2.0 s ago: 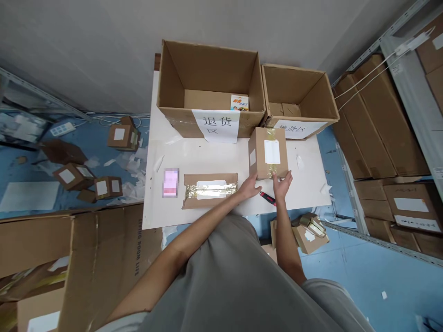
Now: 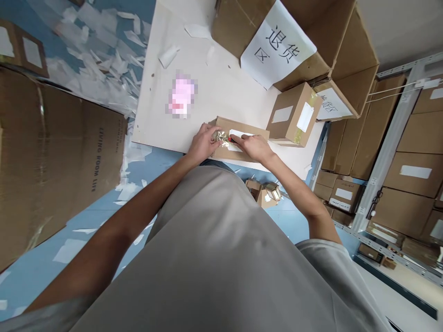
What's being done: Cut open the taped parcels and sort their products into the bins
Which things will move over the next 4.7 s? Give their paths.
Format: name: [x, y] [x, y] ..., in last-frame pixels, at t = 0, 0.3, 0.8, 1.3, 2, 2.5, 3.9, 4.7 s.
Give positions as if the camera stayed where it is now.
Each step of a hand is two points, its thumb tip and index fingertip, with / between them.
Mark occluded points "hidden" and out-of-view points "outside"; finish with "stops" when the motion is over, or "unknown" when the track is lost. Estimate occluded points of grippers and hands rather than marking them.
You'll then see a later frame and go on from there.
small flat taped cardboard parcel: [239, 141] [239, 140] [238, 142] [234, 142] [229, 139] [240, 137] [248, 138] [250, 139]
red and black utility knife: [239, 139] [238, 140] [246, 141] [272, 151] [272, 152] [274, 144] [238, 139] [277, 147]
left hand: [220, 142]/[222, 130] [220, 142]/[222, 130] [219, 141]/[220, 131] [218, 140]/[217, 130] [208, 133]/[200, 125] [226, 123]/[224, 117] [234, 120]/[235, 117] [251, 126]/[257, 118]
right hand: [235, 143]/[232, 137] [235, 143]/[233, 138] [246, 142]/[240, 141] [272, 152]/[270, 151] [265, 150]/[256, 153] [268, 144]/[265, 136] [237, 149]/[236, 137] [275, 151]/[273, 141]

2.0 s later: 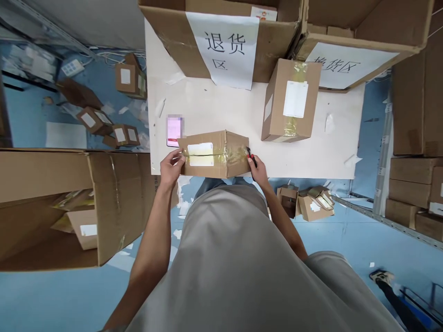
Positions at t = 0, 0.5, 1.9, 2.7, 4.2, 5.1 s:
small flat taped cardboard parcel: [215, 154] [220, 150] [224, 149] [221, 150] [219, 148] [198, 152]
red and black utility knife: [252, 158] [239, 150] [183, 159] [232, 154] [236, 146] [245, 153]
left hand: [186, 156]/[182, 150] [195, 142]/[197, 137] [195, 138]/[197, 135] [207, 139]/[212, 129] [231, 146]/[240, 139] [183, 161]/[183, 146]
right hand: [249, 156]/[246, 161] [241, 151]/[241, 141] [192, 167]/[200, 154] [233, 159]/[240, 146] [243, 156]/[244, 154] [240, 147]/[241, 150]

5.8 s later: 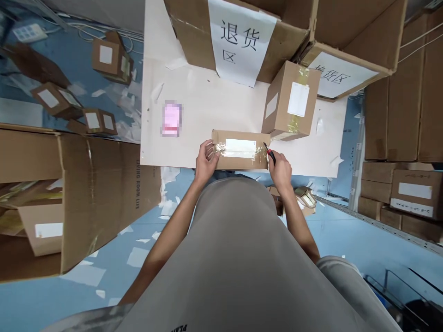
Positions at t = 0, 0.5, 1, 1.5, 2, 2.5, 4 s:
small flat taped cardboard parcel: [240, 150] [239, 151] [239, 150] [239, 150] [216, 146] [241, 136] [242, 133]
red and black utility knife: [271, 154] [228, 151] [253, 151] [271, 155] [253, 158] [265, 130] [221, 147]
left hand: [221, 153]/[214, 142] [220, 153]/[216, 144] [218, 151]/[215, 144] [217, 151]/[215, 143] [187, 147]/[183, 143] [223, 144]/[220, 139] [220, 127]/[219, 121]
right hand: [270, 156]/[268, 152] [230, 154]/[229, 151] [249, 151]/[247, 156] [272, 158]/[269, 156] [253, 149]/[248, 150] [264, 133]/[266, 124] [233, 155]/[228, 157]

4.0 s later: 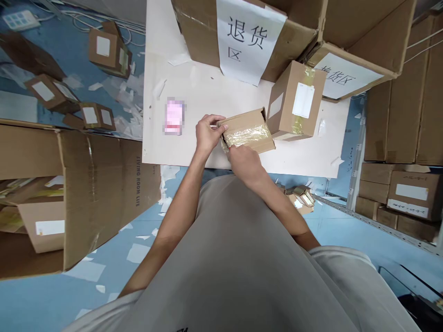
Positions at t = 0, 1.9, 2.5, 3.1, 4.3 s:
small flat taped cardboard parcel: [247, 134] [244, 143] [245, 145] [240, 139] [237, 138]
red and black utility knife: [227, 148] [271, 154] [273, 157] [271, 151] [268, 140]
left hand: [225, 127]/[224, 121] [265, 142]/[268, 126] [266, 142]/[268, 129] [257, 136]/[257, 120] [254, 135]/[255, 119]
right hand: [239, 156]/[234, 158] [275, 162]/[271, 161] [276, 161]/[273, 161] [272, 156]/[268, 156] [271, 148]/[267, 148]

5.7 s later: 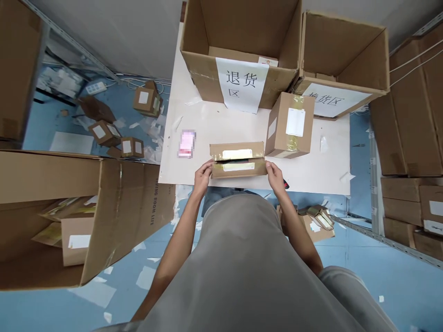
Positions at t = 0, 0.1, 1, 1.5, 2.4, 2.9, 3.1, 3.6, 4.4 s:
small flat taped cardboard parcel: [238, 160] [239, 160] [239, 163] [238, 163] [237, 159] [229, 160] [223, 163] stops
green and pink product box: hidden [239, 167] [239, 167] [239, 167] [245, 161] [249, 148] [244, 138] [255, 134] [256, 144]
left hand: [212, 166]/[217, 163] [210, 169]/[217, 170] [219, 187]/[231, 174] [221, 182]/[229, 176] [237, 173]/[240, 160] [239, 163]/[239, 150] [250, 149]/[243, 137] [246, 137]/[239, 135] [251, 149]/[242, 128]
right hand: [268, 161]/[260, 163] [273, 161]/[260, 168] [268, 163]/[258, 147] [256, 163]/[253, 146] [251, 178]/[248, 141] [253, 158]/[269, 133] [242, 163]/[265, 135] [261, 163]/[253, 146] [259, 169]/[270, 149]

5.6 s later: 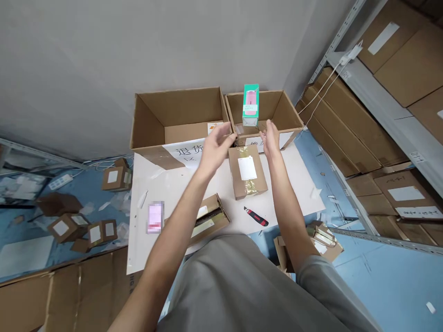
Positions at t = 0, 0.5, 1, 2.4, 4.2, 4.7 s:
small flat taped cardboard parcel: [202, 219] [202, 219] [207, 228] [388, 318] hidden hidden
larger taped cardboard parcel: [248, 172] [248, 172] [248, 172] [248, 172] [204, 200] [202, 211]
green and pink product box: [251, 104] [251, 125] stops
right hand: [268, 118]/[263, 117] [235, 207]/[236, 211] [227, 218]/[225, 217] outside [236, 197]/[239, 188] [231, 225]/[230, 213]

